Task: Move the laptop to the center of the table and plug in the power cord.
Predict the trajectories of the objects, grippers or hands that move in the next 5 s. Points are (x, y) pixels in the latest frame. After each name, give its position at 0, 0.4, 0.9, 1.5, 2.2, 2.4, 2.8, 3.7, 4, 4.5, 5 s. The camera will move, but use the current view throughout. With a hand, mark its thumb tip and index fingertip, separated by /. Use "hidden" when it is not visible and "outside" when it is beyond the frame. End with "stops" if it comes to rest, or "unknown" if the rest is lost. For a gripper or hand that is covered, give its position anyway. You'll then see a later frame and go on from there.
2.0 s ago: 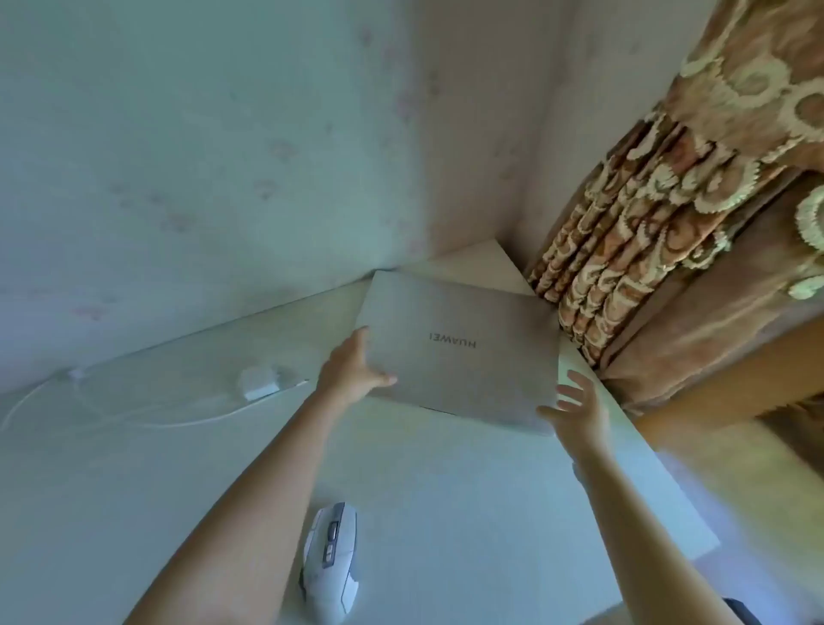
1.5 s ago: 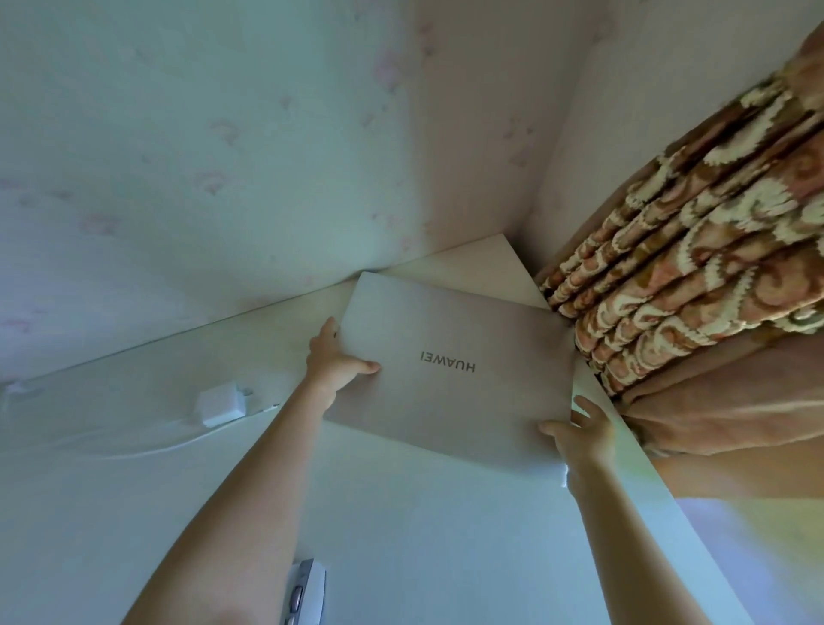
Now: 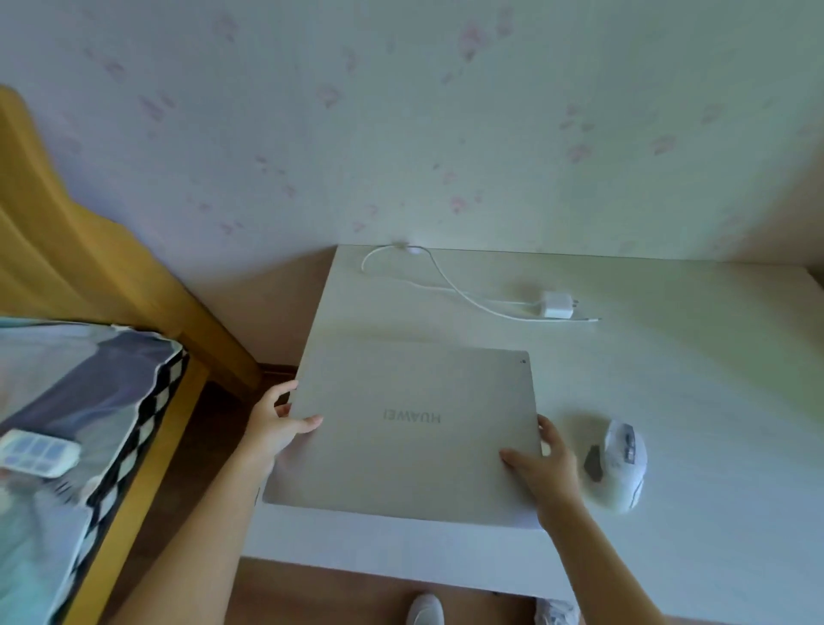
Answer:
silver Huawei laptop: (411, 425) (363, 453) (373, 452) (396, 449) (406, 441) stops
white charger with cable: (556, 305) (556, 305) (556, 305) (556, 305) (556, 305) (547, 300) (519, 284) outside outside (3, 467) (22, 479)
left hand: (324, 423)/(303, 386) (281, 442)/(259, 415) (293, 441)/(272, 414) (331, 422)/(293, 385) (431, 344)/(418, 293) (433, 334)/(423, 287) (391, 336)/(374, 294) (11, 391)/outside outside outside (18, 478)/(12, 467)
right hand: (505, 456)/(526, 419) (452, 494)/(466, 453) (454, 477)/(469, 448) (472, 460)/(514, 431) (529, 334)/(553, 315) (535, 298)/(560, 291) (510, 289)/(520, 268) outside outside (30, 473)/(34, 440) (43, 482)/(54, 444)

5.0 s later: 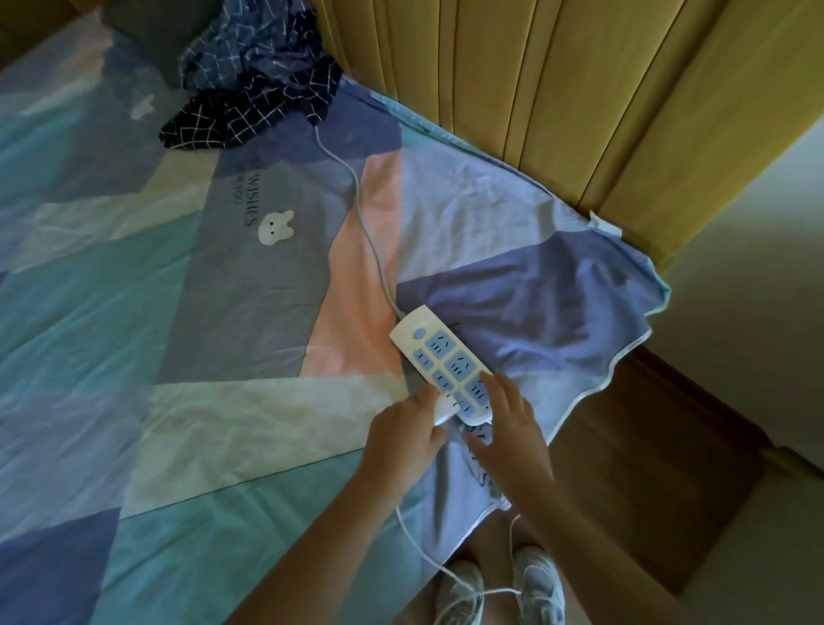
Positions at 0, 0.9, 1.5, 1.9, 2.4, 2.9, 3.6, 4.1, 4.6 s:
white charger with cable: (443, 410) (441, 526) (462, 518) (456, 528) (454, 409) (590, 492) (804, 542) outside outside
left hand: (448, 413)/(437, 385) (457, 453)/(441, 426) (466, 400)/(457, 378) (476, 473)/(461, 443) (513, 481)/(505, 495) (637, 487)/(563, 491) outside outside outside
right hand: (461, 429)/(484, 375) (466, 445)/(465, 372) (468, 416)/(469, 354) (490, 457)/(489, 393) (522, 538)/(530, 486) (727, 529)/(715, 481) outside outside outside

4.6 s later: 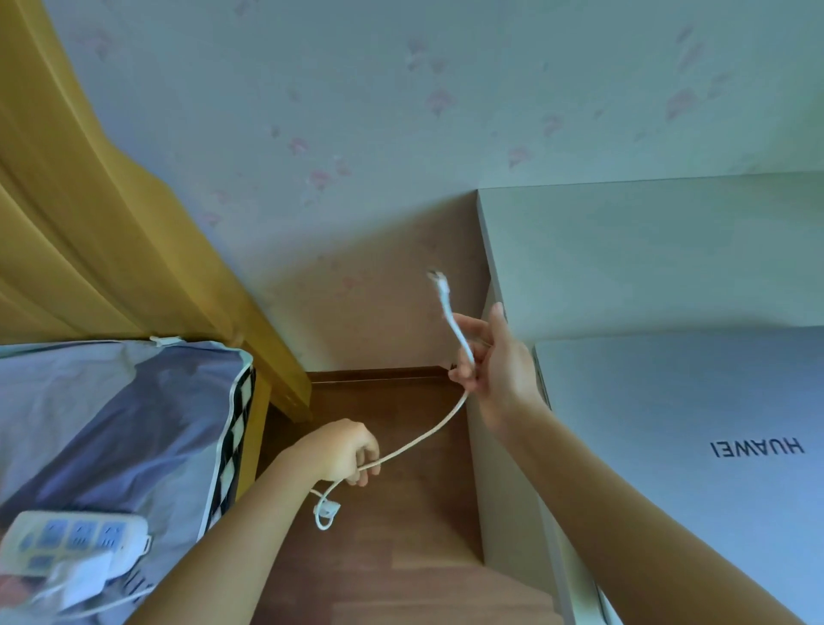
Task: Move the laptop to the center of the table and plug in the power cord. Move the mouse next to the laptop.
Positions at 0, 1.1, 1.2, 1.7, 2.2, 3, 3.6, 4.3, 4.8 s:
silver Huawei laptop: (734, 451) (734, 451) (734, 451) (734, 451) (734, 451) (734, 451) (734, 451) (720, 432) (748, 429)
white charger with cable: (418, 438) (350, 460) (352, 459) (354, 439) (357, 440) (383, 370) stops
left hand: (353, 476)/(374, 471) (519, 370)/(524, 355) (519, 368)/(523, 355) (516, 362)/(530, 354) (527, 359)/(541, 340) (687, 426)/(659, 363) outside outside/(798, 320) outside
right hand: (495, 308)/(444, 324) (531, 389)/(541, 318) (531, 389)/(540, 320) (530, 386)/(537, 318) (535, 384)/(543, 318) (693, 422)/(703, 384) outside outside outside

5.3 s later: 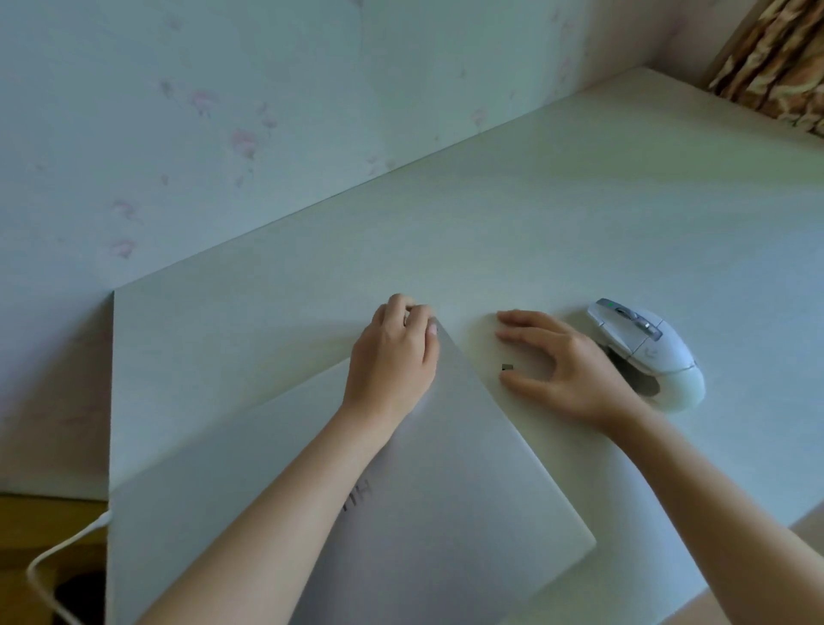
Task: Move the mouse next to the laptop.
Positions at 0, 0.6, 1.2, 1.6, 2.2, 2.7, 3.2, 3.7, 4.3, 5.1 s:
silver Huawei laptop: (367, 496) (352, 508) (352, 508) (352, 508) (361, 498) (383, 489) (390, 497) (337, 531) stops
white wireless mouse: (646, 352) (646, 352) (646, 352) (646, 352) (646, 352) (646, 352) (646, 352) (646, 352) (646, 352) (623, 341)
small USB mouse receiver: (507, 367) hidden hidden (451, 332) (460, 345) (462, 343) hidden hidden hidden hidden
left hand: (425, 329)/(421, 331) (460, 381)/(460, 321) (457, 374)/(445, 309) (457, 371)/(444, 309) (441, 324)/(437, 310) (423, 286)/(441, 318) (450, 358)/(439, 323) (464, 419)/(443, 343) (463, 412)/(446, 340) (479, 408)/(447, 348)
right hand: (503, 373)/(496, 331) (501, 353)/(490, 351) (478, 329)/(466, 321) (454, 324)/(452, 326) (465, 333)/(456, 338) (467, 332)/(461, 339) (469, 346)/(468, 362) (446, 380)/(439, 340) (450, 375)/(450, 351) (598, 363)/(594, 323)

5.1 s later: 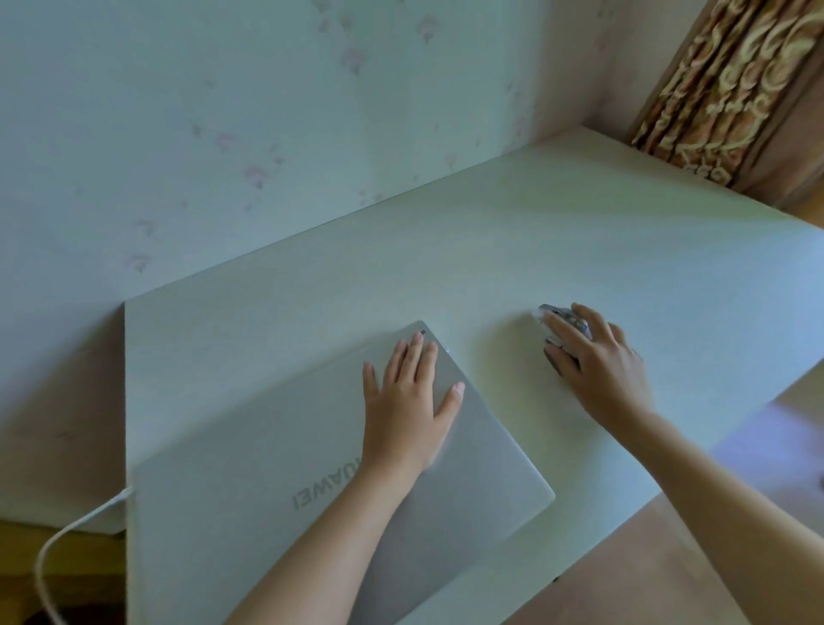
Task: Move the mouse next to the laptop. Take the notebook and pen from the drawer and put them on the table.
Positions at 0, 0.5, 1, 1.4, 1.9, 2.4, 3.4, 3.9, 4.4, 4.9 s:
white wireless mouse: (569, 332) (500, 388) (497, 390) (497, 362) (508, 355) (508, 369) (508, 369) (508, 369) hidden hidden
left hand: (456, 382)/(429, 340) (509, 360)/(484, 309) (486, 350)/(487, 318) (465, 342)/(457, 303) (450, 391)/(427, 348) (405, 418)/(385, 369) unknown
right hand: (550, 348)/(546, 317) (493, 366)/(470, 359) (484, 370)/(462, 352) (496, 333)/(483, 327) (493, 367)/(498, 340) (491, 406)/(494, 359) unknown

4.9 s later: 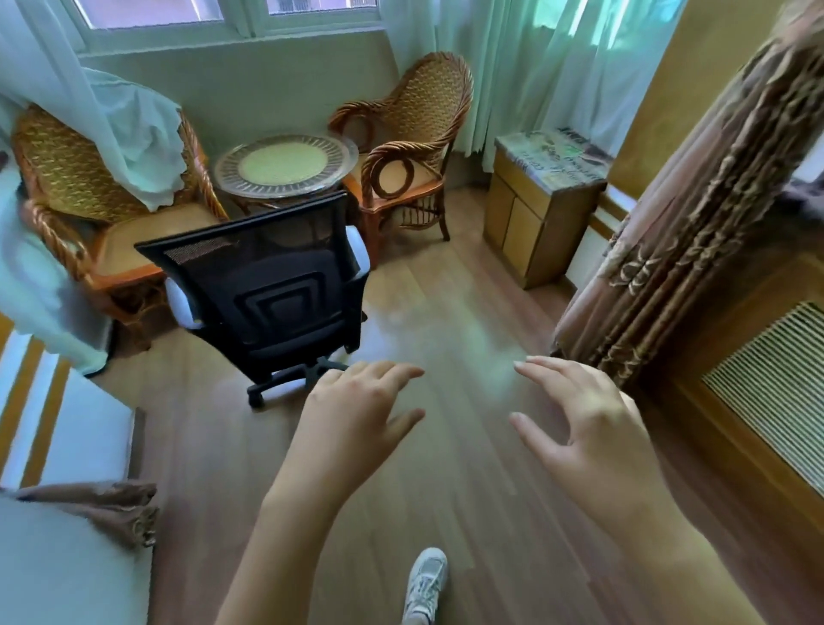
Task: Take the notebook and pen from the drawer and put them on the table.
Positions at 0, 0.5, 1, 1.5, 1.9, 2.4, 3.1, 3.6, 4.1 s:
left hand: (416, 420)/(411, 382) (497, 246)/(493, 231) (528, 158)/(524, 148) (505, 110)/(507, 104) (512, 97)/(514, 94) (525, 91)/(524, 94) (524, 124)/(527, 127) (512, 168)/(517, 180) (511, 170)/(524, 186)
right hand: (515, 419)/(515, 369) (557, 245)/(560, 222) (563, 157)/(562, 138) (528, 112)/(529, 102) (533, 97)/(538, 88) (545, 90)/(548, 81) (530, 110)/(536, 109) (523, 153)/(531, 153) (522, 156)/(532, 158)

